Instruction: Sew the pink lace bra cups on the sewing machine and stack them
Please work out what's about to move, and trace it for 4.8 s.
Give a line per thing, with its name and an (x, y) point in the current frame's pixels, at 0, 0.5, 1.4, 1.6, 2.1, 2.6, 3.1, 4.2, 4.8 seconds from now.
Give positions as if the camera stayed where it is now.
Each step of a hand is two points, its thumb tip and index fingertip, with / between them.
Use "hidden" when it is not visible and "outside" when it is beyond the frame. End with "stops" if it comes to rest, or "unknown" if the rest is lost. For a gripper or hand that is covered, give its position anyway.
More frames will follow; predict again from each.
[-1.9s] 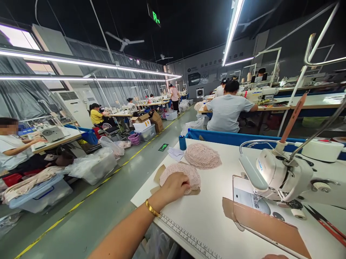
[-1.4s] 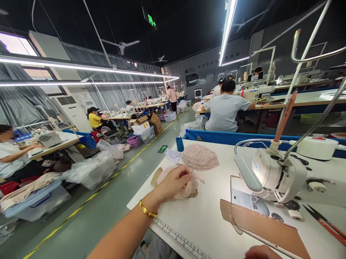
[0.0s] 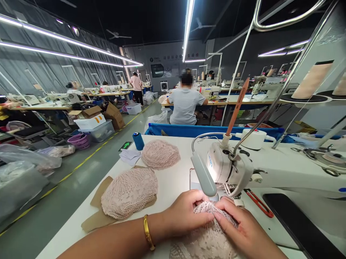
pink lace bra cup: (204, 236) (206, 239) (204, 240) (206, 238) (209, 236) (209, 238) (209, 237) (212, 244) (215, 237)
left hand: (213, 218)/(208, 213) (212, 217)/(207, 214) (213, 211)/(215, 212) (214, 211)/(218, 210) (217, 211)/(223, 210) (212, 211)/(213, 213) (209, 215)/(212, 215) (222, 243)/(205, 239) (212, 213)/(206, 217)
right hand: (215, 212)/(214, 220) (216, 212)/(215, 221) (218, 214)/(216, 219) (218, 213)/(215, 210) (218, 213)/(214, 210) (219, 212)/(216, 218) (219, 217)/(216, 218) (222, 224)/(223, 239) (217, 203)/(214, 204)

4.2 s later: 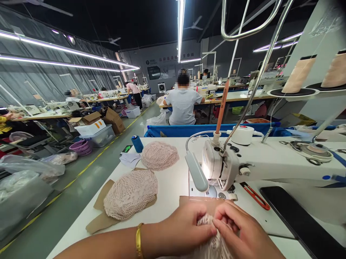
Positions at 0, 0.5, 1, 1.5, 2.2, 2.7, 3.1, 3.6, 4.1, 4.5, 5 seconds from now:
pink lace bra cup: (210, 239) (214, 232) (213, 229) (213, 227) (213, 219) (210, 208) (211, 200) (214, 198) (211, 201) (212, 211) (212, 206)
left hand: (218, 237)/(202, 234) (210, 209)/(205, 213) (210, 213)/(207, 207) (208, 210)/(207, 206) (213, 239)/(203, 208) (202, 228)/(199, 224) (200, 206)/(209, 203) (207, 203)/(212, 202) (216, 215)/(204, 214) (208, 227)/(205, 229) (205, 215)/(204, 220)
right hand: (219, 219)/(221, 233) (215, 200)/(213, 201) (219, 209)/(207, 196) (219, 206)/(210, 193) (222, 208)/(212, 198) (215, 221)/(216, 224) (219, 201)/(215, 203) (222, 196)/(217, 194) (222, 202)/(216, 205) (216, 225)/(224, 235) (216, 214)/(218, 223)

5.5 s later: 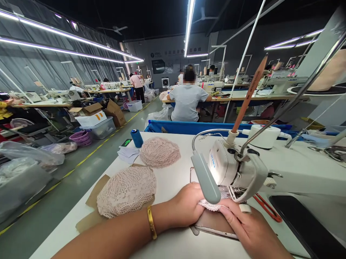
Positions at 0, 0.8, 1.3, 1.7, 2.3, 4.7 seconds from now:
pink lace bra cup: (212, 204) (216, 207) (217, 204) (216, 214) (215, 210) (220, 228)
right hand: (222, 208)/(216, 212) (225, 211)/(214, 206) (222, 207)/(216, 205) (222, 234)/(220, 238) (225, 221)/(215, 218) (237, 214)/(224, 210)

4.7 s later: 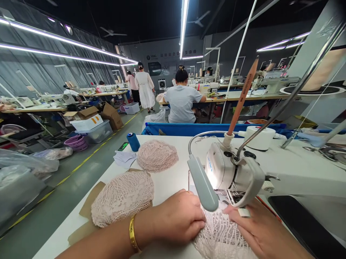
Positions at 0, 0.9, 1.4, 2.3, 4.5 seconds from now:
pink lace bra cup: (221, 234) (216, 233) (217, 228) (212, 216) (189, 233)
left hand: (203, 220)/(198, 223) (207, 218)/(207, 214) (210, 229)/(203, 227) (202, 226)/(197, 233) (186, 209)/(186, 210)
right hand: (237, 218)/(224, 215) (233, 223)/(221, 222) (233, 231)/(218, 228) (233, 228)/(216, 223) (211, 230)/(206, 240)

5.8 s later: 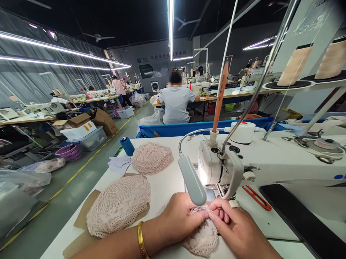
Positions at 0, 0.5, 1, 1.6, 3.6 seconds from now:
pink lace bra cup: (201, 233) (203, 236) (203, 235) (200, 233) (195, 203)
left hand: (207, 214)/(208, 219) (209, 213)/(209, 219) (208, 215)/(203, 217) (203, 207)/(207, 209) (199, 208)/(208, 206)
right hand: (210, 211)/(210, 218) (212, 210)/(214, 221) (213, 209)/(214, 221) (210, 205)/(210, 206) (212, 204)/(213, 210)

